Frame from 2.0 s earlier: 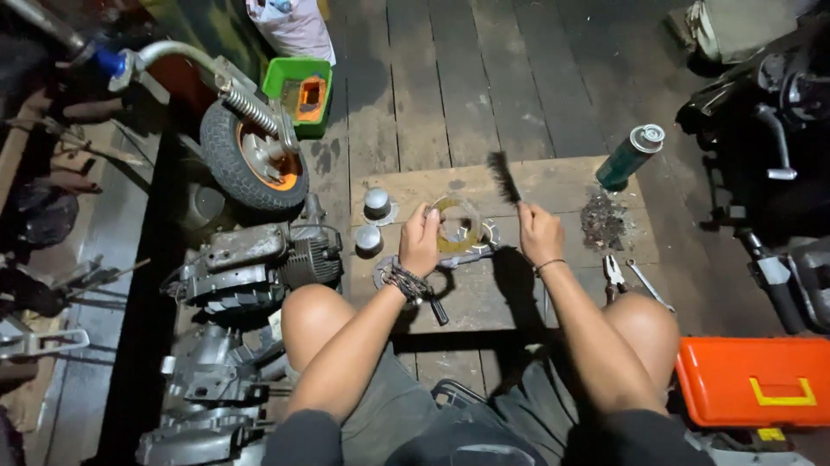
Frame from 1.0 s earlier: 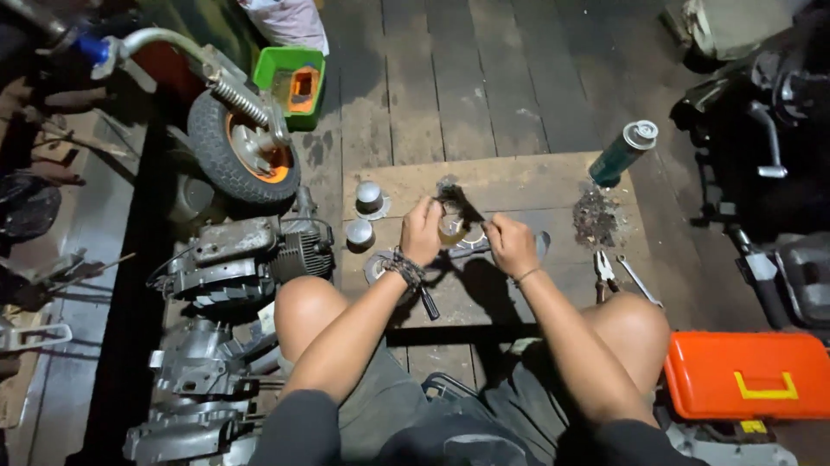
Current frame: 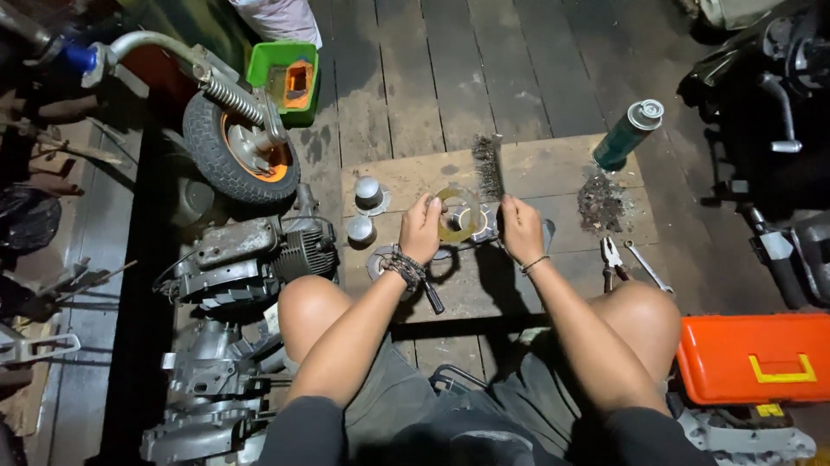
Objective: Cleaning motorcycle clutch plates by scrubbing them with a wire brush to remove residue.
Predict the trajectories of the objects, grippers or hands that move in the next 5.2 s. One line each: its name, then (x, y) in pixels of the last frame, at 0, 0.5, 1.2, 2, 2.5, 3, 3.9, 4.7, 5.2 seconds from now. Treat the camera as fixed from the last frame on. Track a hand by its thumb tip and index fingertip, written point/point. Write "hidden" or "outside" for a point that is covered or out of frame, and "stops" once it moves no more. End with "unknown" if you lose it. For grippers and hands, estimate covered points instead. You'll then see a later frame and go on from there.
wire brush: (499, 189) (479, 204) (505, 184) (482, 207) (488, 195) (503, 187) (502, 191) (492, 194) (500, 196)
left hand: (436, 197)/(445, 213) (435, 199)/(443, 213) (430, 199)/(436, 206) (429, 199)/(439, 211) (439, 205)/(441, 204) (443, 206)/(444, 208) (430, 205)/(438, 216) (435, 203)/(444, 216) (429, 198)/(427, 197)
right hand: (507, 198)/(505, 220) (489, 211)/(498, 228) (514, 192)/(511, 217) (494, 210)/(503, 225) (499, 203)/(507, 221) (511, 195)/(512, 218) (510, 201)/(516, 218) (500, 204)/(508, 223) (510, 205)/(514, 220)

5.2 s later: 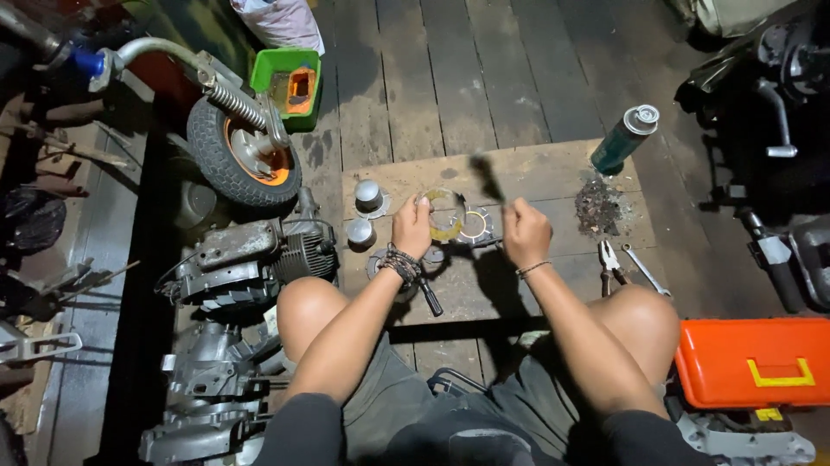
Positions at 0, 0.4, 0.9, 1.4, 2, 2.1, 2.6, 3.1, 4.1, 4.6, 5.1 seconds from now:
yellowish ring-shaped clutch plate: (441, 215) (444, 217) (443, 215) (446, 200) (443, 222) (436, 210) (438, 211) (445, 249) (468, 237) (473, 243) (479, 238)
wire brush: (498, 197) (512, 191) (493, 208) (503, 200) (487, 199) (516, 186) (519, 207) (503, 229) (542, 211) (517, 216) (556, 220)
left hand: (428, 199)/(426, 198) (427, 198)/(425, 194) (423, 196)/(432, 209) (422, 186)/(422, 183) (426, 201)/(427, 199) (415, 197)/(422, 203) (423, 205)/(424, 207) (439, 243)/(432, 238) (451, 225)/(448, 223) (460, 228)/(464, 230) (463, 225)/(468, 229)
right hand: (508, 205)/(512, 221) (522, 204)/(529, 218) (504, 214)/(511, 228) (511, 210)/(510, 219) (498, 208)/(500, 224) (521, 194)/(517, 216) (505, 223)/(505, 227) (506, 268)/(502, 233) (537, 244)/(547, 206) (513, 248)/(517, 218) (545, 256)/(558, 226)

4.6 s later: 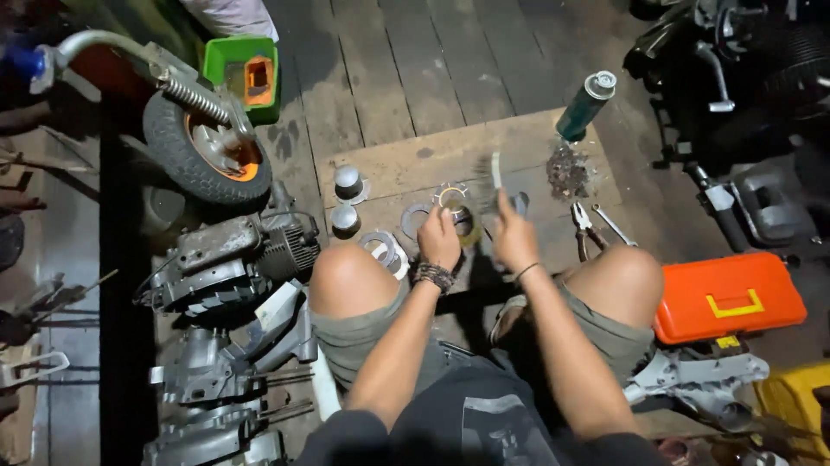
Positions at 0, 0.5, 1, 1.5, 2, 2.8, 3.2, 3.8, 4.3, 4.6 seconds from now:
yellowish ring-shaped clutch plate: (459, 224) (465, 218) (465, 239) (470, 230) (472, 218) (471, 203) (470, 185) (480, 184) stops
wire brush: (498, 192) (536, 192) (485, 206) (505, 197) (535, 188) (540, 172) (545, 156) (504, 166) (533, 172) (513, 162)
left hand: (445, 210)/(448, 211) (447, 207)/(452, 211) (458, 211)/(453, 209) (454, 215)/(459, 221) (451, 208)/(458, 218) (455, 193)/(459, 206) (451, 174)/(454, 189) (467, 176)/(468, 186) (462, 173)/(466, 191) (465, 174)/(462, 177)
right hand: (499, 224)/(498, 194) (529, 227)/(538, 197) (494, 243)/(490, 207) (511, 230)/(509, 195) (538, 223)/(540, 189) (536, 209)/(546, 175) (542, 193)/(550, 159) (511, 198)/(512, 165) (534, 203)/(538, 170) (521, 195)/(525, 162)

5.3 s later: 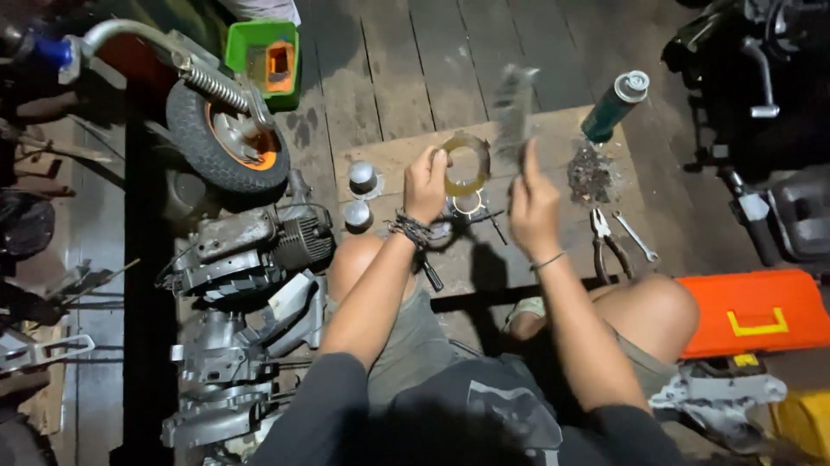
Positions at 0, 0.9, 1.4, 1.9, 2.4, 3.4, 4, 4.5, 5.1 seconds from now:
yellowish ring-shaped clutch plate: (464, 164) (467, 180) (467, 183) (482, 194) (475, 190) (398, 177) (387, 176) (392, 178) (406, 175)
wire brush: (524, 135) (508, 172) (549, 187) (508, 191) (512, 175) (498, 125) (464, 153) (461, 158) (468, 178)
left hand: (437, 150)/(449, 169) (454, 176)/(459, 194) (446, 171)/(454, 186) (469, 178)/(468, 197) (458, 180)/(458, 196) (367, 173)/(380, 173) (358, 171)/(374, 184) (365, 174)/(383, 188) (385, 167)/(396, 179)
right hand: (520, 182)/(530, 141) (510, 208)/(515, 173) (550, 208)/(554, 200) (517, 211)/(523, 186) (514, 193)/(531, 169) (510, 136)/(507, 111) (484, 163)/(468, 135) (475, 174)/(465, 146) (482, 193)/(478, 174)

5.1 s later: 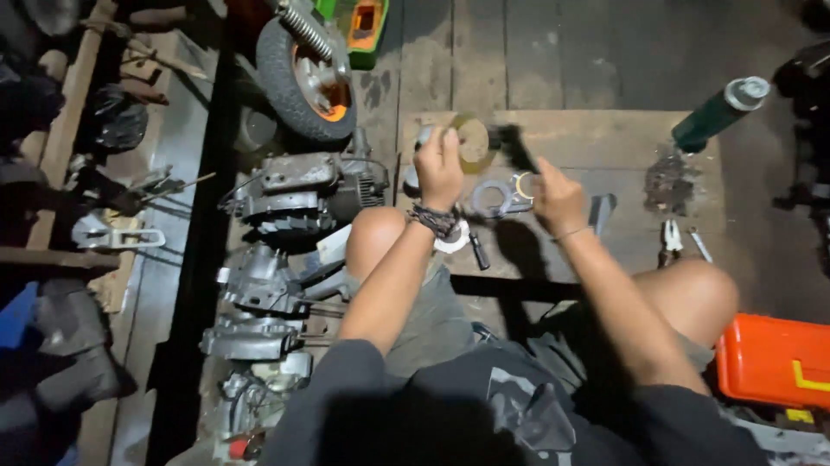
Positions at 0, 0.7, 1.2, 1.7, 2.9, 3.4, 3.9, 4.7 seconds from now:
yellowish ring-shaped clutch plate: (471, 142) (461, 126) (451, 138) (459, 136) (557, 179) (572, 186) (573, 187) (547, 182)
wire brush: (527, 160) (553, 163) (560, 173) (557, 172) (611, 160) (630, 174) (630, 178) (598, 167)
left hand: (452, 130)/(460, 146) (434, 114)/(438, 119) (426, 124)/(438, 141) (433, 127)/(446, 141) (530, 155)/(525, 153) (551, 158)/(544, 150) (559, 166)/(555, 165) (533, 165)/(529, 164)
right hand: (538, 179)/(538, 158) (557, 180)/(557, 171) (563, 188)/(564, 176) (557, 186)/(556, 187) (587, 173)/(593, 168) (606, 184)/(611, 182) (605, 187)/(609, 184) (574, 178)/(581, 175)

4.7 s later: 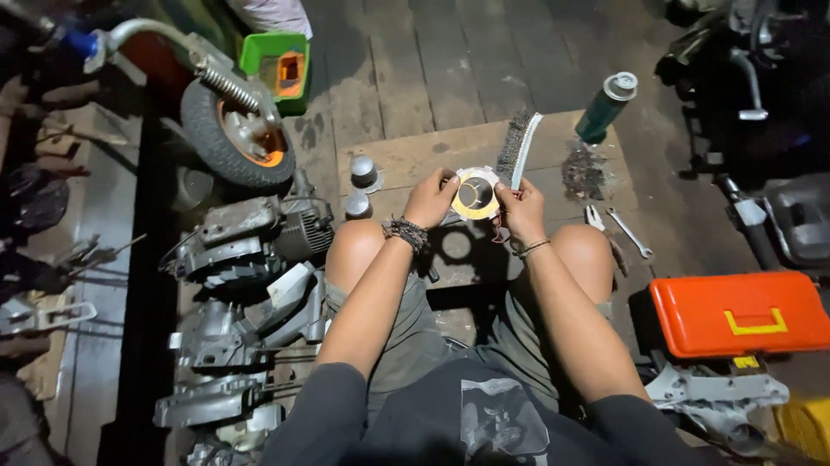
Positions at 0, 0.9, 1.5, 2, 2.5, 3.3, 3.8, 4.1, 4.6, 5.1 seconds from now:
yellowish ring-shaped clutch plate: (476, 193) (448, 194) (487, 196) (491, 196) (386, 172) (374, 154) (380, 158) (386, 162) (380, 152) (394, 149)
wire brush: (519, 172) (490, 168) (530, 176) (538, 176) (470, 98) (439, 129) (443, 131) (428, 138) (425, 128) (468, 111)
left hand: (456, 179)/(455, 179) (424, 184)/(415, 178) (466, 150)/(466, 151) (474, 162)/(481, 169) (355, 162)/(359, 158) (345, 136)/(343, 135) (351, 132)/(343, 135) (359, 138)/(356, 140) (357, 132)/(370, 140) (366, 132)/(375, 143)
right hand: (500, 186)/(507, 182) (474, 183)/(478, 180) (513, 190)/(519, 186) (516, 189)/(522, 184) (475, 113)/(476, 136) (450, 136)/(459, 136) (452, 138)/(461, 139) (438, 143)/(444, 153) (436, 139)/(444, 155) (473, 122)/(472, 115)

